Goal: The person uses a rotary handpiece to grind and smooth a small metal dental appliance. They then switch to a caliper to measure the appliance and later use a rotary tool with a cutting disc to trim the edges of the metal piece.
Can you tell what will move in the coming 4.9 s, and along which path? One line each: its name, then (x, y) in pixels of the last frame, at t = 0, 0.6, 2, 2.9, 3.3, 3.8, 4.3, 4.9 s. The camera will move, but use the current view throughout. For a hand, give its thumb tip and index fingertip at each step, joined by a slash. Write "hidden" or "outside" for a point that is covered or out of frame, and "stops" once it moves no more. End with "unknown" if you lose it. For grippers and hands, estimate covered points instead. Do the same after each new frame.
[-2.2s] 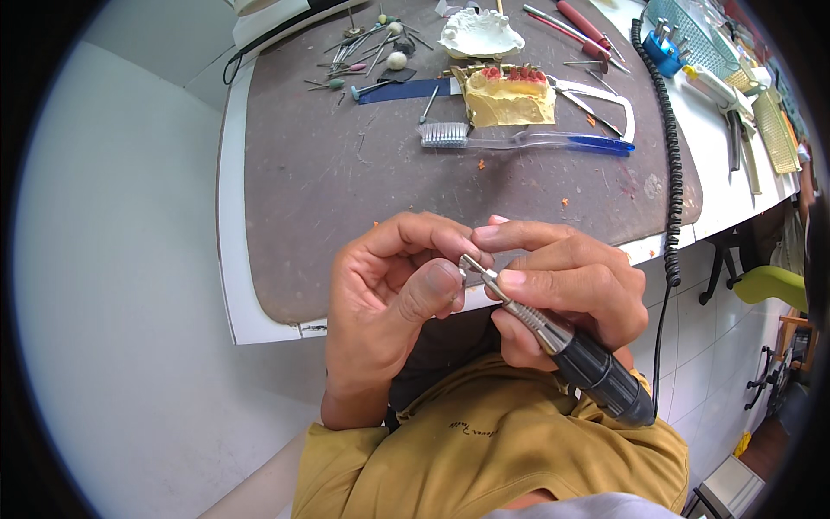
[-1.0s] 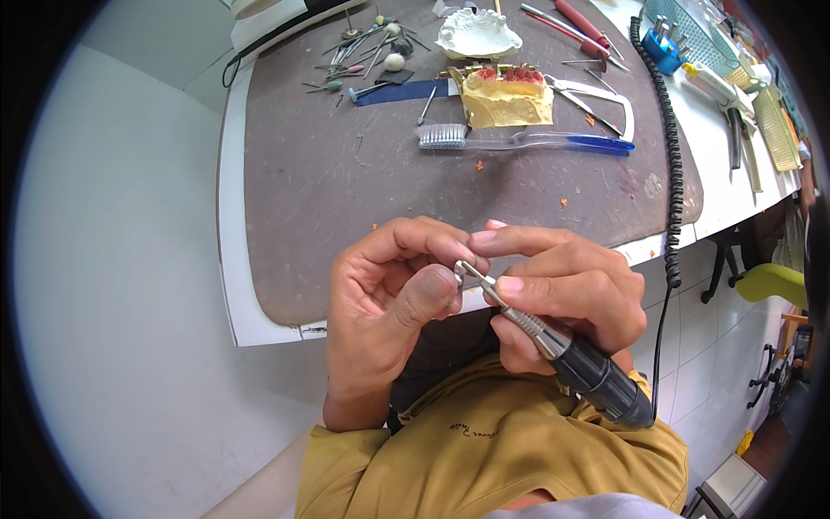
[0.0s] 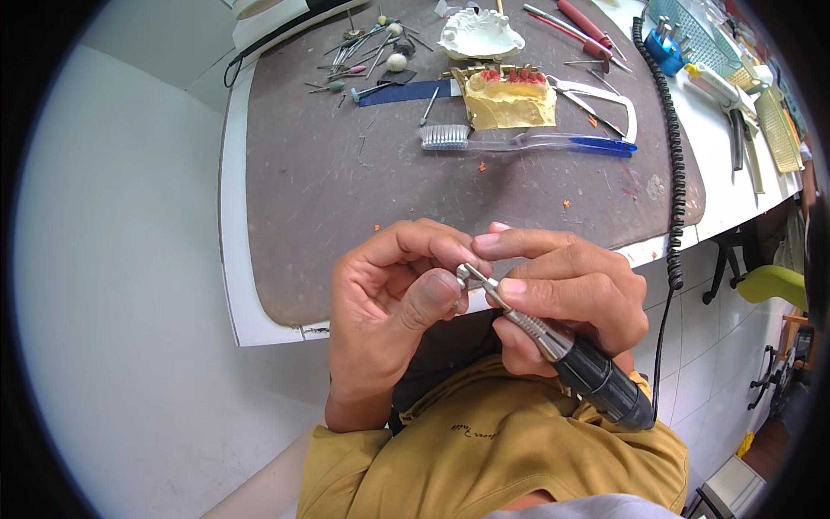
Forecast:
silver metal dental bridge: (463, 276) (464, 278) (458, 281) (462, 258) (479, 262) stops
black and silver rotary handpiece: (575, 357) (573, 358) (568, 359) (581, 327) (581, 315) (581, 315) (580, 314) (589, 316)
left hand: (450, 284)/(462, 258) (448, 285)/(463, 258) (443, 274)/(464, 258) (438, 260)/(442, 232) (433, 265)/(446, 245) (439, 278)/(446, 251) (443, 274)/(447, 243) (456, 277)/(448, 249)
right hand: (486, 331)/(509, 284) (485, 337)/(509, 286) (482, 315)/(497, 288) (486, 298)/(518, 253) (488, 270)/(519, 236) (490, 269)/(520, 235) (485, 270)/(520, 237) (485, 291)/(526, 240)

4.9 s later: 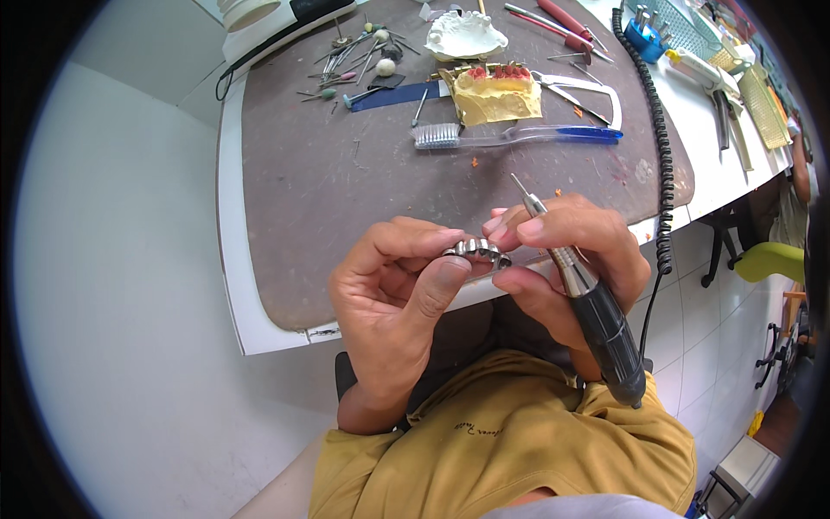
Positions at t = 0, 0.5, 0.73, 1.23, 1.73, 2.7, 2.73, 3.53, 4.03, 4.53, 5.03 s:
silver metal dental bridge: (479, 248) (483, 241) (481, 244) (479, 246) (449, 261) (454, 277) (453, 277) (458, 275) stops
black and silver rotary handpiece: (587, 295) (589, 291) (585, 289) (584, 290) (571, 334) (562, 343) (561, 343) (570, 342) (576, 340) stops
left hand: (457, 267)/(447, 241) (468, 273)/(447, 244) (468, 269)/(448, 239) (473, 270)/(453, 237) (464, 275)/(429, 253) (468, 276)/(436, 265) (469, 276)/(436, 265) (471, 274)/(439, 266) (476, 271)/(439, 255) (478, 271)/(452, 248) (477, 272)/(453, 251)
right hand: (486, 280)/(521, 226) (495, 258)/(526, 219) (497, 248)/(523, 214) (494, 249)/(520, 217) (497, 284)/(509, 260) (483, 317)/(515, 281) (483, 321)/(516, 281) (487, 307)/(520, 281) (492, 310)/(526, 279) stops

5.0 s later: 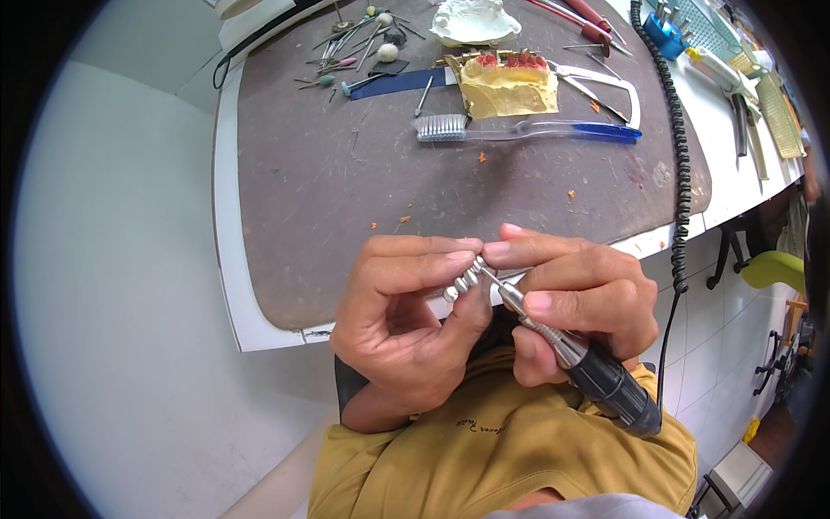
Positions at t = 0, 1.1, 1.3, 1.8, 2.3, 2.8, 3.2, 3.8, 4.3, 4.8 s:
silver metal dental bridge: (464, 280) (465, 280) (463, 281) (465, 283) (465, 281) (467, 281) (471, 279) (453, 270) (440, 277) (448, 196)
black and silver rotary handpiece: (584, 362) (581, 363) (580, 363) (583, 363) (584, 363) (581, 360) (581, 360) (750, 245) (683, 115) (682, 117)
metal dental caliper: (595, 87) (595, 87) (595, 87) (595, 87) (595, 87) (595, 87) (595, 87) (595, 87) (595, 87) (631, 78)
left hand: (483, 281)/(457, 260) (488, 280)/(453, 262) (487, 282)/(453, 260) (487, 286)/(453, 264) (484, 283)/(453, 262) (489, 282)/(455, 264) (493, 282)/(459, 261) (481, 271)/(448, 251) (468, 277)/(459, 257) (439, 205)/(427, 172)
right hand: (493, 331)/(531, 300) (497, 329)/(529, 300) (497, 327)/(529, 297) (498, 327)/(530, 300) (497, 326)/(531, 299) (497, 323)/(529, 295) (505, 320)/(535, 290) (773, 223)/(704, 168) (680, 139)/(687, 119) (603, 95)/(608, 69)

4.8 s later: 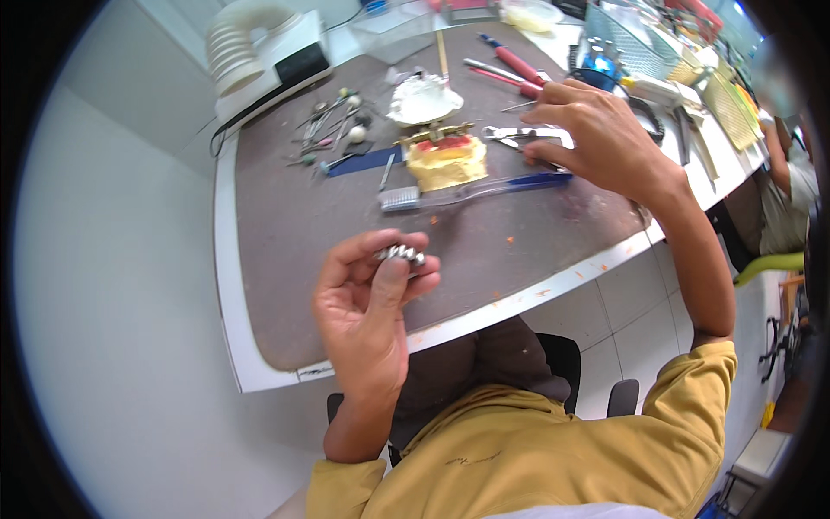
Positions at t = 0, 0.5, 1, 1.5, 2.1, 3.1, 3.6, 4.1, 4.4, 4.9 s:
silver metal dental bridge: (402, 253) (404, 261) (404, 276) (410, 277) (381, 244) (371, 263) (363, 260) (366, 256) (382, 259) (391, 272)
metal dental caliper: (529, 139) (542, 119) (467, 277) (479, 281) (468, 275) (458, 285) (454, 288) stops
left hand: (395, 260)/(386, 236) (402, 270)/(390, 254) (414, 285)/(385, 270) (421, 289)/(391, 276) (402, 262)/(356, 227) (381, 271)/(349, 261) (374, 272)/(342, 250) (365, 275)/(341, 255) (373, 276)/(359, 254) (402, 281)/(375, 271)
right hand: (535, 148)/(539, 123) (544, 126)/(561, 113) (486, 260)/(470, 263) (474, 272)/(470, 285) (447, 235)/(453, 285) (440, 252)/(441, 295) (435, 249)/(443, 296) (433, 252)/(447, 298) (441, 265)/(437, 298) (448, 266)/(447, 293)

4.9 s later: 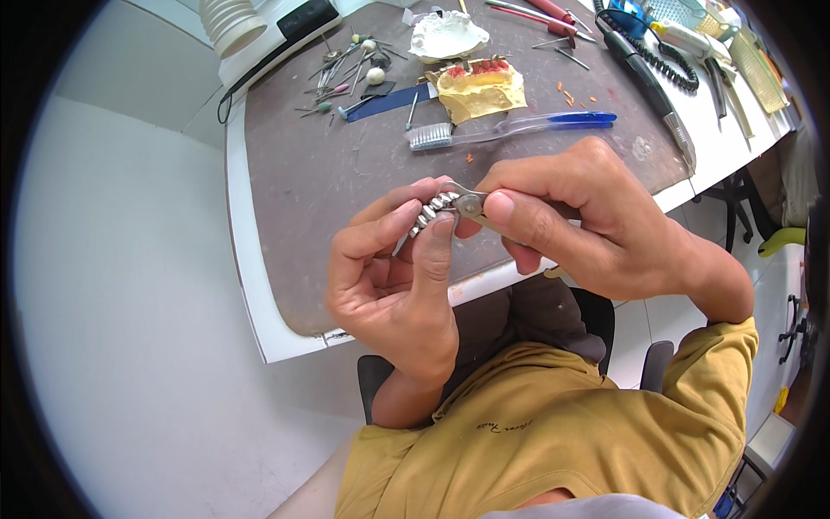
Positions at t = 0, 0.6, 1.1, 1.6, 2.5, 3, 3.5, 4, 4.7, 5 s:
silver metal dental bridge: (432, 210) (415, 183) (414, 194) (418, 194) (414, 195) (429, 212) (438, 210) (420, 195) (420, 195) (433, 200)
left hand: (445, 221)/(412, 209) (428, 209)/(372, 176) (414, 218)/(383, 197) (417, 215)/(390, 197) (421, 212)/(385, 186) (427, 223)/(403, 198) (442, 224)/(417, 199) (427, 209)/(384, 162) (427, 208)/(393, 171) (441, 216)/(413, 182)
right hand: (501, 200)/(496, 235) (488, 168)/(497, 231) (478, 179)/(506, 239) (481, 191)/(499, 242) (477, 192)/(493, 245) (497, 196)/(496, 251) (491, 201)/(491, 253) (482, 182)/(485, 242) (482, 181)/(490, 242) (483, 186)/(518, 248)

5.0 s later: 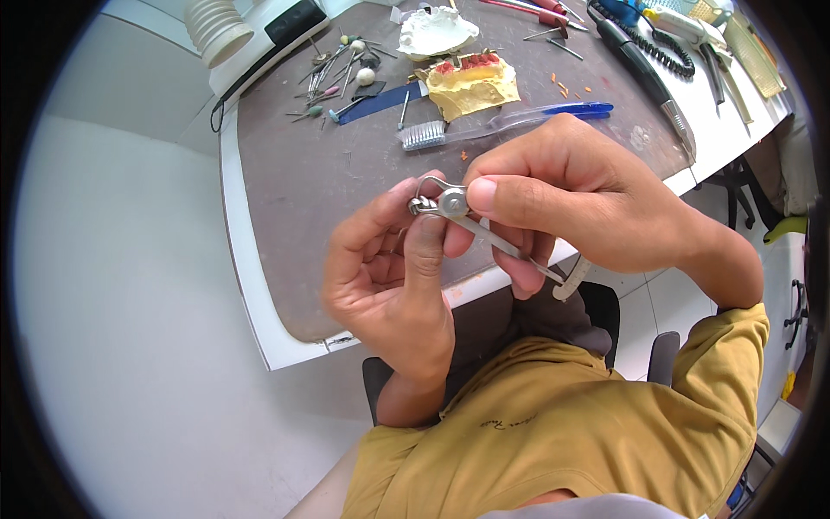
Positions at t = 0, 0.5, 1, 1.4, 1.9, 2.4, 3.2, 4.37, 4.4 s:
silver metal dental bridge: (421, 205) (423, 203) (414, 201) (406, 201) (414, 212) (425, 215) (437, 217) (441, 188) (440, 188)
metal dental caliper: (502, 232) (608, 86) (586, 63) (603, 58) (506, 181) (506, 215) (503, 226) (500, 209) (499, 208)
left hand: (430, 221)/(399, 188) (415, 215)/(390, 171) (404, 215)/(391, 169) (386, 216)/(380, 165) (392, 226)/(392, 182) (399, 228)/(406, 186) (405, 230)/(416, 192) (429, 226)/(421, 165) (431, 227)/(422, 166)
right hand: (469, 190)/(511, 251) (605, 46)/(582, 79) (576, 47)/(579, 48) (590, 33)/(573, 41) (524, 194)/(497, 166) (517, 225)/(509, 200) (514, 237)/(507, 215) (497, 213)/(512, 218) (497, 214)/(510, 218)

